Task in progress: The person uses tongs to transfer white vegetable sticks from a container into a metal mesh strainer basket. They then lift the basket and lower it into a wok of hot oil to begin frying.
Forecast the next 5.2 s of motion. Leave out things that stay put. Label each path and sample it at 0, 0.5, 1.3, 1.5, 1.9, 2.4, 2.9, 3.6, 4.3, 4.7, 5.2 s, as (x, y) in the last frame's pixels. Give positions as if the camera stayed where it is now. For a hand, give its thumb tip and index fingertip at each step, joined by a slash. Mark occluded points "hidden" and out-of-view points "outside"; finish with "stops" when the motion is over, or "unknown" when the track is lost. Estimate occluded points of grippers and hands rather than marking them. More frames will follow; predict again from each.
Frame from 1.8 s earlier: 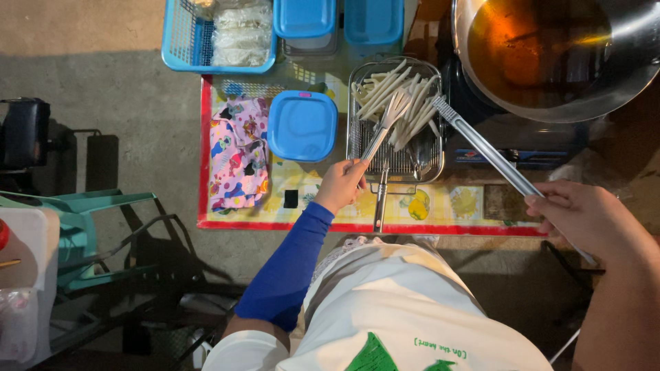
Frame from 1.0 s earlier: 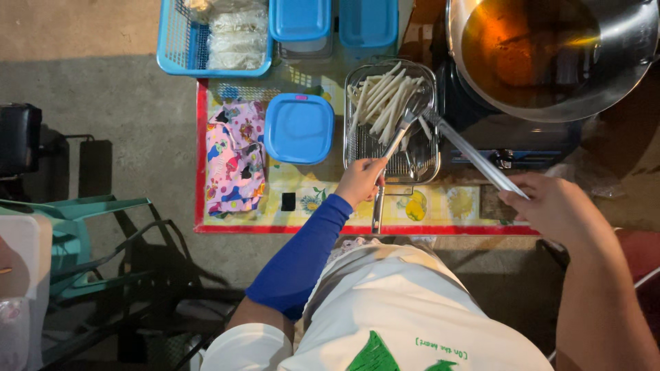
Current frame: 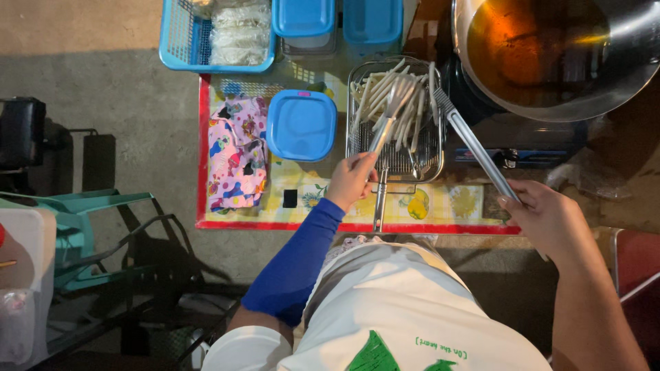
short slotted metal tongs: (386, 129) (345, 127) (346, 126) (346, 125) (353, 124) (356, 110) (356, 110) (353, 118) (367, 137) (349, 131) (343, 142)
long serrated metal tongs: (487, 165) (460, 174) (420, 165) (437, 165) (471, 178) (435, 164) (424, 150) (439, 154) (475, 173) (453, 143) (431, 131)
left hand: (372, 156)/(379, 159) (336, 149)/(341, 161) (338, 149)/(342, 155) (335, 151)/(342, 157) (343, 146)/(348, 155) (348, 129)/(348, 145) (349, 128)/(349, 143) (340, 142)/(346, 150) (352, 159)/(357, 168) (338, 157)/(345, 164) (331, 172)/(339, 181)
right hand: (503, 205)/(506, 189) (483, 215)/(486, 199) (441, 192)/(439, 182) (466, 202)/(465, 186) (490, 213)/(493, 202) (451, 187)/(449, 187) (436, 171)/(437, 173) (459, 188)/(460, 176) (501, 206)/(500, 195) (474, 175)/(473, 168) (445, 151)/(445, 149)

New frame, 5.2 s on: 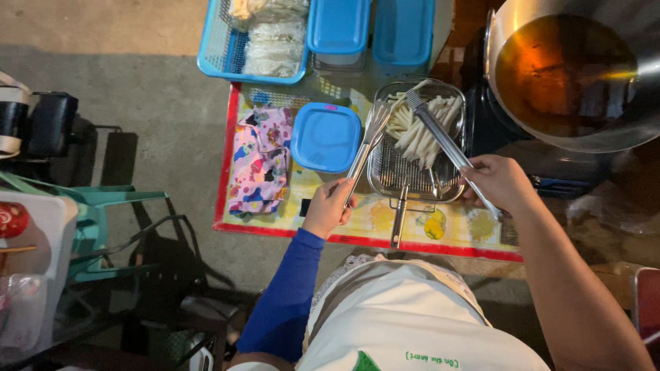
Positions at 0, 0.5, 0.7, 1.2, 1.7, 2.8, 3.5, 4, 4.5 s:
short slotted metal tongs: (364, 153) (377, 158) (395, 161) (401, 145) (407, 144) (377, 144) (346, 162) (352, 150) (384, 151)
long serrated metal tongs: (451, 149) (498, 176) (510, 190) (522, 192) (528, 197) (504, 168) (486, 145) (493, 157) (481, 196)
left hand: (350, 181)/(356, 190) (364, 183)/(369, 189) (383, 182)/(388, 188) (395, 156)/(390, 177) (402, 159)/(393, 172) (370, 170)/(371, 187) (337, 188)/(344, 197) (340, 180)/(347, 186) (371, 171)/(374, 181)
right hand: (464, 170)/(463, 168) (526, 206)/(519, 199) (535, 219)/(527, 212) (556, 225)/(550, 214) (559, 232)/(553, 225) (531, 191)/(527, 170) (515, 168)/(508, 155) (517, 201)/(526, 181) (496, 235)/(499, 224)

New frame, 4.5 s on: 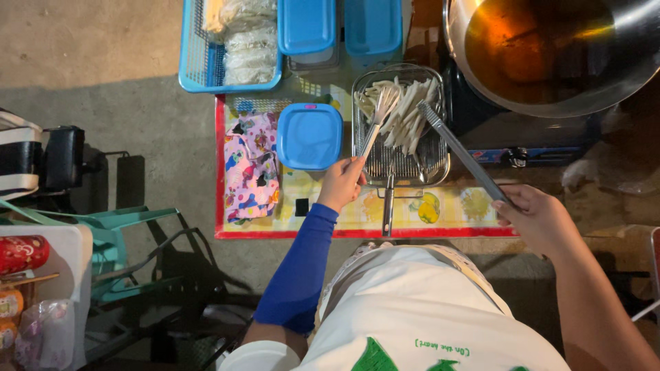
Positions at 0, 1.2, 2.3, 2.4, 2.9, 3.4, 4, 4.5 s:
short slotted metal tongs: (371, 137) (385, 148) (438, 157) (440, 159) (443, 159) (448, 158) (439, 154) (413, 151)
long serrated metal tongs: (474, 168) (474, 152) (496, 186) (496, 189) (497, 185) (497, 179) (486, 175) (469, 170)
left hand: (361, 159)/(366, 169) (380, 179)/(385, 184) (436, 198)/(440, 204) (439, 198)/(443, 205) (442, 198)/(445, 200) (448, 196)/(451, 195) (437, 192)/(440, 194) (410, 188)/(412, 196)
right hand: (494, 205)/(497, 194) (518, 204)/(521, 179) (552, 226)/(553, 195) (551, 227)/(552, 196) (553, 226)/(555, 195) (553, 221)/(555, 190) (542, 217)/(543, 187) (522, 215)/(523, 187)

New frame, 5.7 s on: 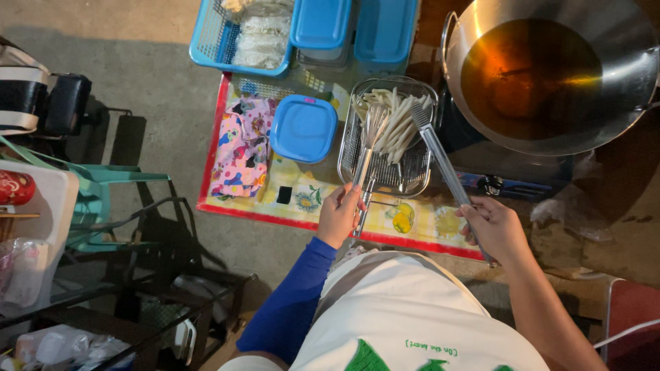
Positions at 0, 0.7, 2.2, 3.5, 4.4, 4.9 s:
short slotted metal tongs: (365, 158) (361, 158) (417, 121) (394, 149) (341, 168) (345, 156)
long serrated metal tongs: (451, 177) (449, 173) (566, 140) (410, 181) (409, 164) (404, 157)
left hand: (356, 187)/(364, 191) (353, 189)/(361, 192) (401, 161)/(406, 157) (378, 185)/(385, 184) (332, 194)/(337, 196) (332, 186)/(340, 183)
right hand: (466, 207)/(463, 202) (463, 207)/(465, 198) (575, 203)/(587, 188) (450, 236)/(462, 211) (417, 222)/(426, 204) (411, 214)/(423, 196)

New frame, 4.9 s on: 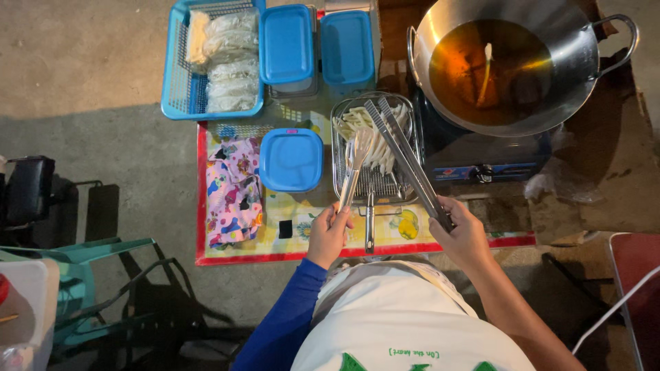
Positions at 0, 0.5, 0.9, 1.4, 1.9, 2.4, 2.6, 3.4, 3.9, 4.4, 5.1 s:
short slotted metal tongs: (352, 176) (360, 173) (366, 172) (379, 174) (395, 171) (414, 173) (418, 171) (433, 164) (446, 172) (458, 179) (462, 181)
long serrated metal tongs: (410, 166) (413, 169) (412, 174) (419, 176) (437, 172) (453, 168) (455, 166) (492, 139) (495, 144) (505, 155) (491, 163)
left hand: (346, 209)/(351, 204) (351, 208)/(356, 203) (357, 211)/(360, 204) (368, 213)/(367, 204) (386, 213)/(386, 203) (411, 214)/(407, 205) (416, 214)/(413, 205) (433, 211)/(426, 196) (443, 218)/(435, 203) (454, 223)/(445, 208) (458, 225)/(449, 210)
right hand: (431, 220)/(436, 200) (432, 226)/(438, 205) (433, 229)/(438, 210) (444, 231)/(446, 211) (465, 228)/(468, 204) (489, 222)/(489, 197) (495, 221)/(493, 197) (528, 196)/(535, 166) (529, 200)/(535, 172) (537, 211)/(544, 185) (531, 218)/(535, 192)

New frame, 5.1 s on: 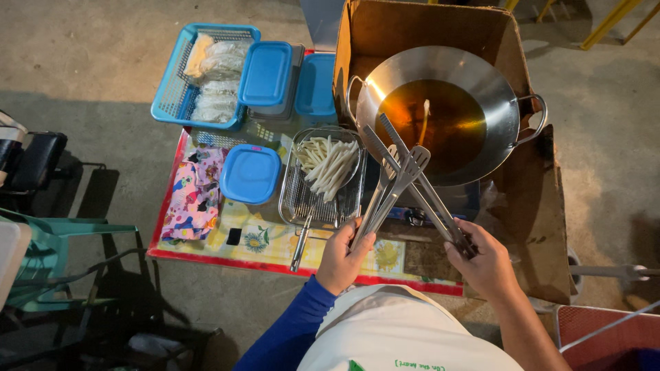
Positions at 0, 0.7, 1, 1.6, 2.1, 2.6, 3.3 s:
long serrated metal tongs: (422, 190) (433, 182) (432, 183) (429, 182) (428, 180) (427, 185) (420, 181)

